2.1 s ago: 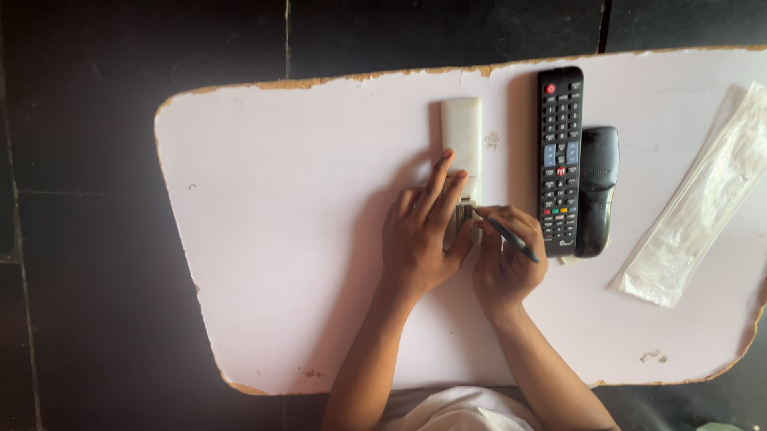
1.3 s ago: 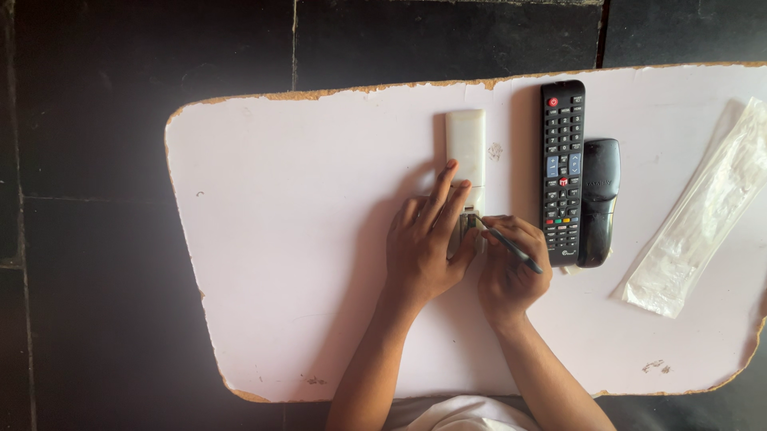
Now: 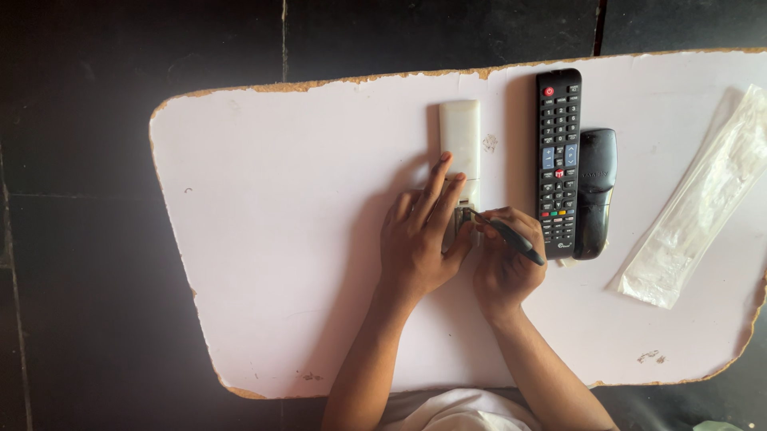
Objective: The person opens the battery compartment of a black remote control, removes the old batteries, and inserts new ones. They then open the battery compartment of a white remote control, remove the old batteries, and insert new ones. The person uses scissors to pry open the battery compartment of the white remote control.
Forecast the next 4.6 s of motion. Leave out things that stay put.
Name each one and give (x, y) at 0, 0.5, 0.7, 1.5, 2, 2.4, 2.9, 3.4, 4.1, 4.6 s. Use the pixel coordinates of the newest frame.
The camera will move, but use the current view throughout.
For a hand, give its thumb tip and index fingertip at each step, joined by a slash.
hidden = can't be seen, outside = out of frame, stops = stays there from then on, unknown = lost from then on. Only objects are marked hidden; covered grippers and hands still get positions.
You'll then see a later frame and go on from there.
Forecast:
white remote control: (461, 172) (462, 172) (464, 171) (462, 168) (459, 169) (460, 168) (459, 170) (460, 171) (457, 166) (452, 141)
black-handled scissors: (507, 235) (512, 239) (501, 236) (503, 228) (505, 226) (506, 226) (501, 223) (508, 223) (522, 211) (525, 213)
left hand: (468, 223)/(459, 176) (469, 223)/(460, 177) (468, 221)/(460, 175) (463, 216)/(460, 172) (475, 240)/(474, 178) (477, 239)/(477, 175) (474, 237)/(477, 176) (476, 236)/(477, 176) (485, 240)/(471, 167) (466, 211)/(437, 168)
right hand: (490, 225)/(498, 216) (493, 227)/(499, 220) (486, 227)/(492, 219) (486, 224)/(495, 212) (486, 220)/(493, 213) (486, 219)/(492, 211) (484, 217)/(487, 211) (490, 218)/(494, 208) (504, 215)/(514, 203) (506, 215)/(517, 203)

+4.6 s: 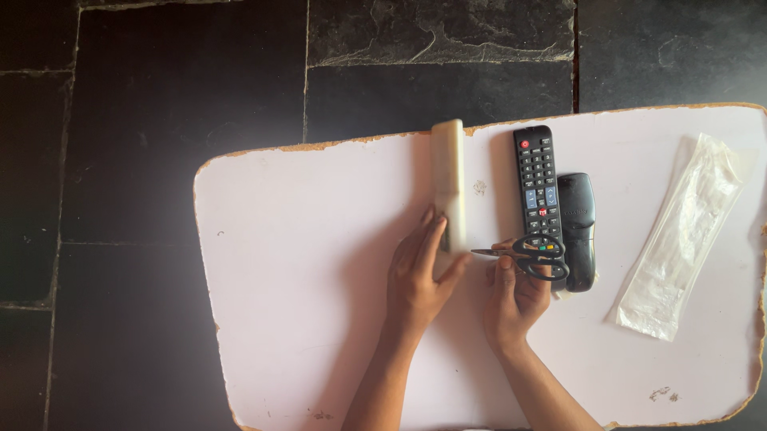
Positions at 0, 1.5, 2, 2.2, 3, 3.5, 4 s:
white remote control: (451, 194) (462, 199) (463, 202) (463, 202) (471, 199) stops
black-handled scissors: (521, 255) (514, 259) (509, 266) (502, 266) stops
left hand: (468, 255)/(439, 217) (459, 256)/(450, 221) (461, 257)/(450, 221) (461, 257)/(451, 220) (457, 255)/(457, 223) stops
right hand: (505, 257)/(513, 246) (496, 263)/(507, 252) (500, 266)/(515, 265) (495, 266)/(509, 264) (491, 261)/(503, 259) (487, 259)/(500, 260) (489, 264)/(507, 268)

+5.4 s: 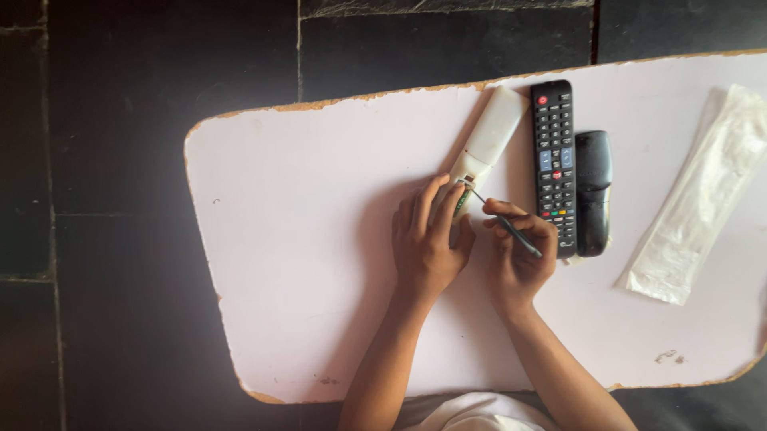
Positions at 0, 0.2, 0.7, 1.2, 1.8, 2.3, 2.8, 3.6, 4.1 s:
white remote control: (477, 160) (477, 159) (481, 158) (480, 161) (476, 163) (477, 166) (471, 178) stops
left hand: (462, 216)/(458, 182) (466, 217)/(459, 183) (469, 214)/(456, 177) (454, 213)/(439, 183) (446, 206)/(435, 182) (466, 215)/(443, 174) (459, 219)/(439, 175) (462, 212)/(440, 177) (462, 212)/(440, 177)
right hand: (499, 226)/(513, 222) (500, 226)/(514, 221) (498, 223)/(512, 221) (513, 236)/(526, 232) (505, 228)/(518, 224) (494, 224)/(509, 220) (488, 227)/(498, 225) (495, 225)/(501, 218) (492, 224)/(499, 219)

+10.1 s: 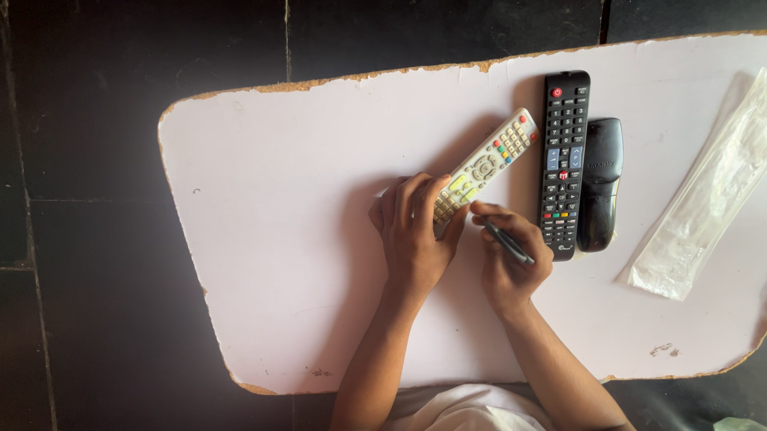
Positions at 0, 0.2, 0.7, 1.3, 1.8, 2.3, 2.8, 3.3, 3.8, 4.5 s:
white remote control: (476, 174) (476, 172) (477, 172) (474, 168) (473, 165) (469, 171) (467, 172) (462, 169) stops
black-handled scissors: (497, 233) (495, 225) (505, 223) (519, 220) (522, 222) (488, 222) (492, 215) (486, 216) (490, 212) (496, 213)
left hand: (464, 208)/(443, 177) (465, 206)/(444, 177) (466, 207)/(444, 176) (465, 205)/(438, 169) (464, 204)/(436, 169) (442, 200)/(429, 189) (450, 205)/(425, 179) (450, 204)/(428, 180) (457, 206)/(429, 178) (455, 207)/(426, 171)
right hand: (487, 224)/(495, 217) (492, 221)/(501, 212) (498, 217)/(506, 210) (512, 224)/(519, 208) (514, 226)/(526, 213) (482, 219)/(490, 216) (484, 215)/(491, 208) (479, 215)/(486, 208) (486, 213)/(490, 205) (499, 226)/(497, 209)

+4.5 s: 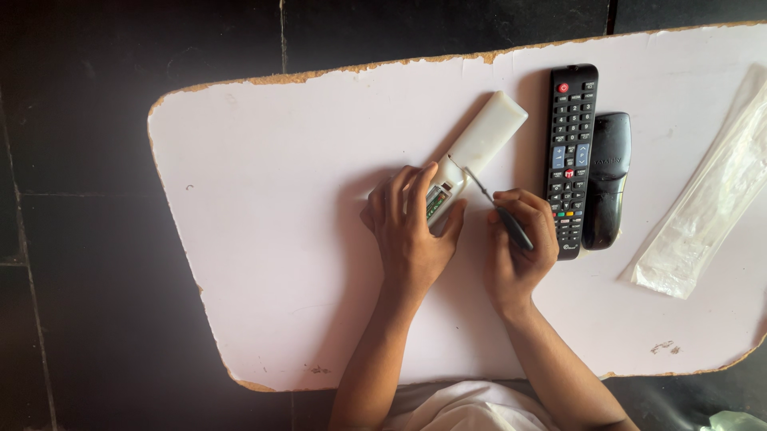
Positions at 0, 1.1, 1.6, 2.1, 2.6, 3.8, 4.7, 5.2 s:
white remote control: (464, 162) (471, 161) (471, 167) (472, 168) (472, 168) (477, 167) stops
black-handled scissors: (500, 210) (500, 213) (498, 212) (511, 208) (490, 221) (481, 225) (496, 220) (481, 231)
right hand: (502, 223)/(501, 205) (500, 222)/(502, 206) (495, 217)/(499, 203) (501, 214)/(509, 200) (487, 220)/(491, 210) (478, 224)/(481, 217) (492, 223)/(494, 208) (480, 232)/(483, 220)

